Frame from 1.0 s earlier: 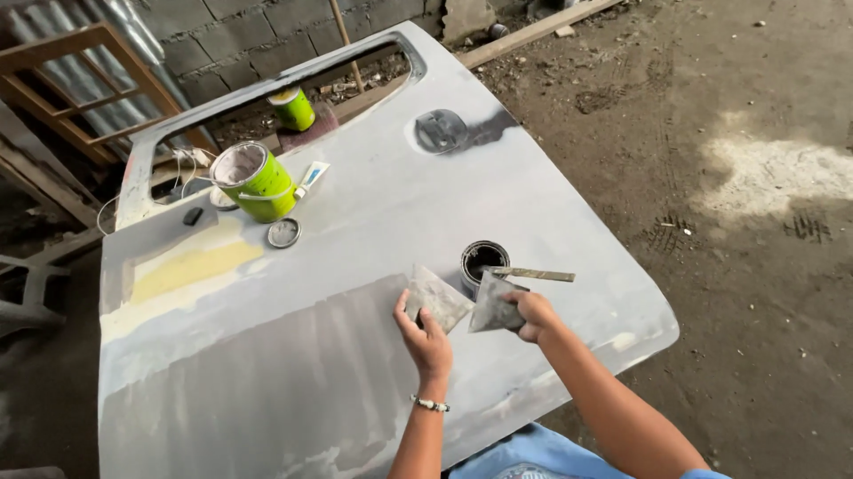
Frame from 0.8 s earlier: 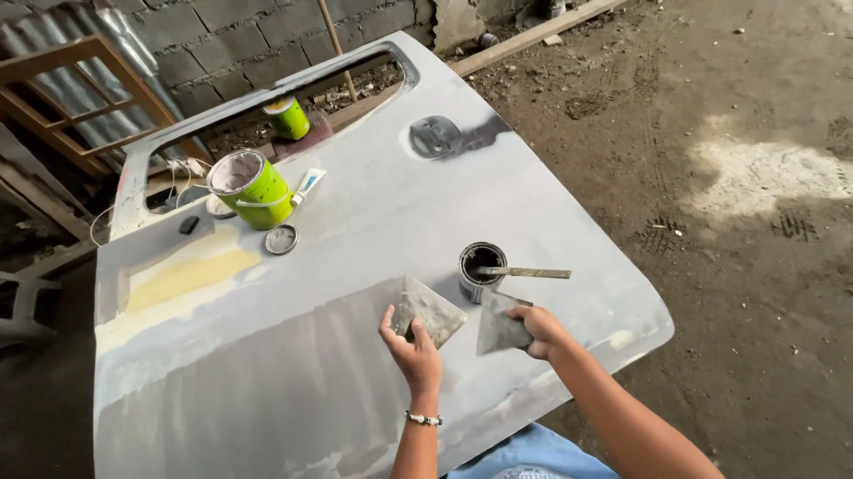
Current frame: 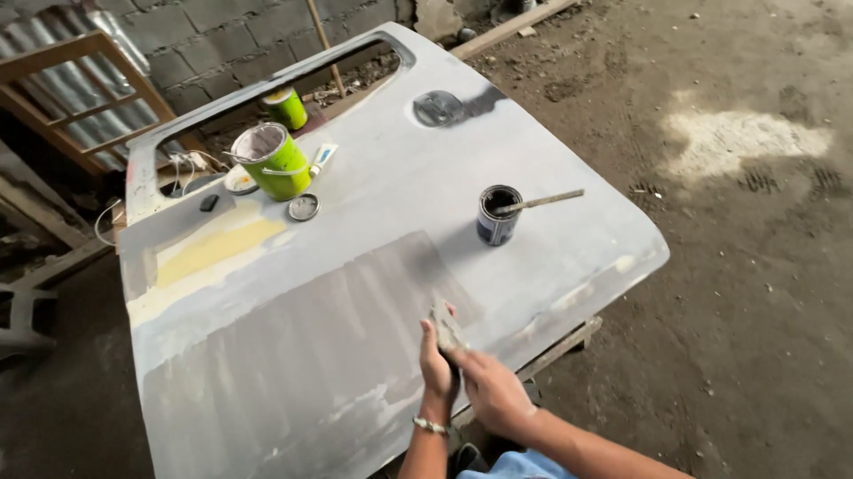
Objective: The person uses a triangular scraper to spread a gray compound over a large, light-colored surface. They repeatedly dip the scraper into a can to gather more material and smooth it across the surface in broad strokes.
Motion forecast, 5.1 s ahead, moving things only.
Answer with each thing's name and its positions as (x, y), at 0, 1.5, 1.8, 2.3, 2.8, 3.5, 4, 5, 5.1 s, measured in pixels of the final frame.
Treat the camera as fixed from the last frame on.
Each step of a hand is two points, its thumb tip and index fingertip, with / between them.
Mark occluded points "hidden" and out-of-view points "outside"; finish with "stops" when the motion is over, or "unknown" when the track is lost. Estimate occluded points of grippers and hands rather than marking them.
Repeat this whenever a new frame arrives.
gray metal scraper blade: (444, 330) (484, 375) (487, 373) (475, 363) (477, 371) (480, 377) (480, 369) (468, 361) (469, 363)
gray metal scraper blade: (457, 357) (507, 397) (497, 376) (498, 381) (505, 395) (510, 406) (495, 381) hidden hidden
left hand: (426, 324)/(449, 308) (440, 376)/(483, 352) (450, 374)/(481, 346) (454, 369)/(476, 344) (441, 370)/(470, 340) (442, 375)/(472, 344) (451, 373)/(475, 339) (464, 365)/(470, 356) (464, 366)/(473, 356)
right hand: (470, 372)/(451, 343) (538, 413)/(499, 383) (520, 389)/(491, 361) (510, 390)/(482, 365) (540, 403)/(497, 381) (543, 409)/(499, 390) (517, 390)/(484, 360) (496, 371)/(473, 349) (506, 378)/(477, 357)

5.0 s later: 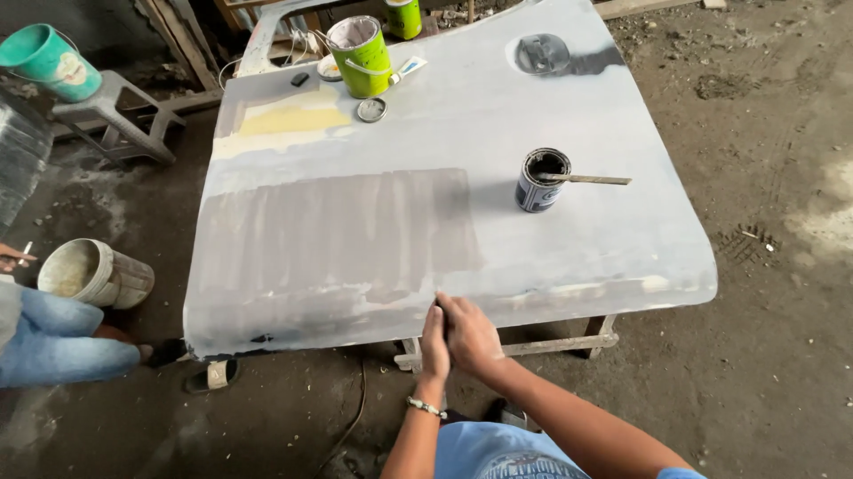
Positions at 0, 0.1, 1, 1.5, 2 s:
gray metal scraper blade: hidden hidden hidden (486, 296) (434, 359)
left hand: (432, 306)/(446, 304) (432, 307)/(449, 306) (420, 297)/(442, 285) (418, 291)/(418, 290) (416, 288)/(445, 274)
right hand: (451, 321)/(440, 294) (457, 331)/(442, 302) (458, 345)/(443, 317) (487, 297)/(484, 290) (457, 374)/(424, 344)

